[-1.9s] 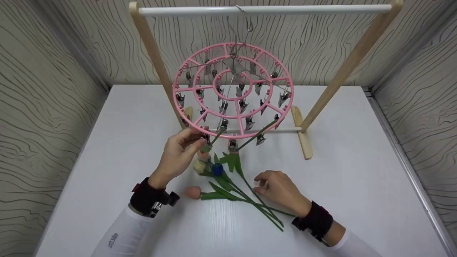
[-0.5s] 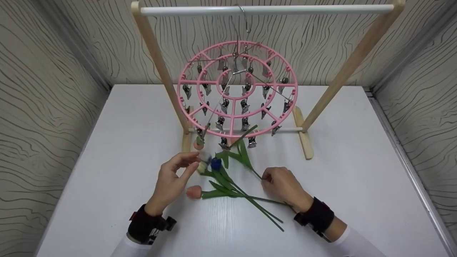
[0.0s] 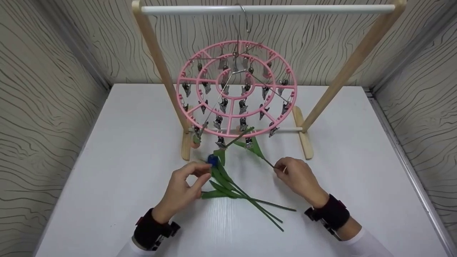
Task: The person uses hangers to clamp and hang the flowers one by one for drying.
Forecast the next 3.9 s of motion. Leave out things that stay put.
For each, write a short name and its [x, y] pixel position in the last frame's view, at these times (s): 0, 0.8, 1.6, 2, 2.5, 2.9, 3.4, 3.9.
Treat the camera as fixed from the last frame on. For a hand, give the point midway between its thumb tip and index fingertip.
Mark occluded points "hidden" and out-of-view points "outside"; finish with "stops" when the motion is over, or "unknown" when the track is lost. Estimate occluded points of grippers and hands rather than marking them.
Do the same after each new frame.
peach tulip: [266, 161] [280, 180] [272, 190] [266, 183] [264, 171] [270, 170] [273, 168] [275, 166]
left hand: [216, 178] [245, 196] [259, 201] [256, 199] [255, 192] [260, 193] [254, 171] [254, 154]
right hand: [280, 177] [301, 189] [287, 195] [283, 187] [289, 172] [283, 169] [287, 165] [289, 163]

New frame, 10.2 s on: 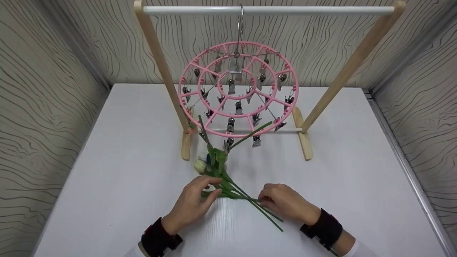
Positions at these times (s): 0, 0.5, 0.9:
peach tulip: [239, 197] [248, 194] [254, 190]
left hand: [228, 192] [232, 196] [235, 200]
right hand: [266, 209] [276, 201] [281, 195]

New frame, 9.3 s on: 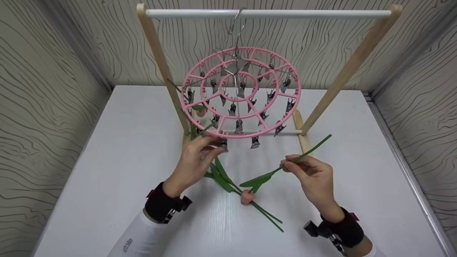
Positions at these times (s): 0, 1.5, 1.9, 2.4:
peach tulip: hidden [268, 163] [261, 159] [255, 159]

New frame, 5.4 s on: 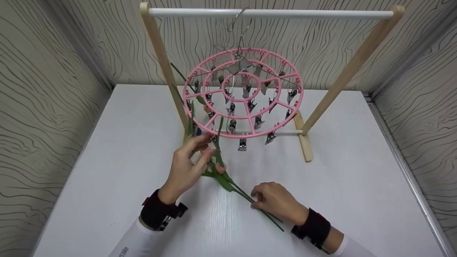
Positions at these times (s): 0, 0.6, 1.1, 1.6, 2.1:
cream tulip: [236, 191] [241, 193] [243, 197] [243, 198] [244, 202]
left hand: [218, 149] [213, 163] [217, 174] [226, 182] [229, 186]
right hand: [257, 207] [265, 212] [267, 214] stops

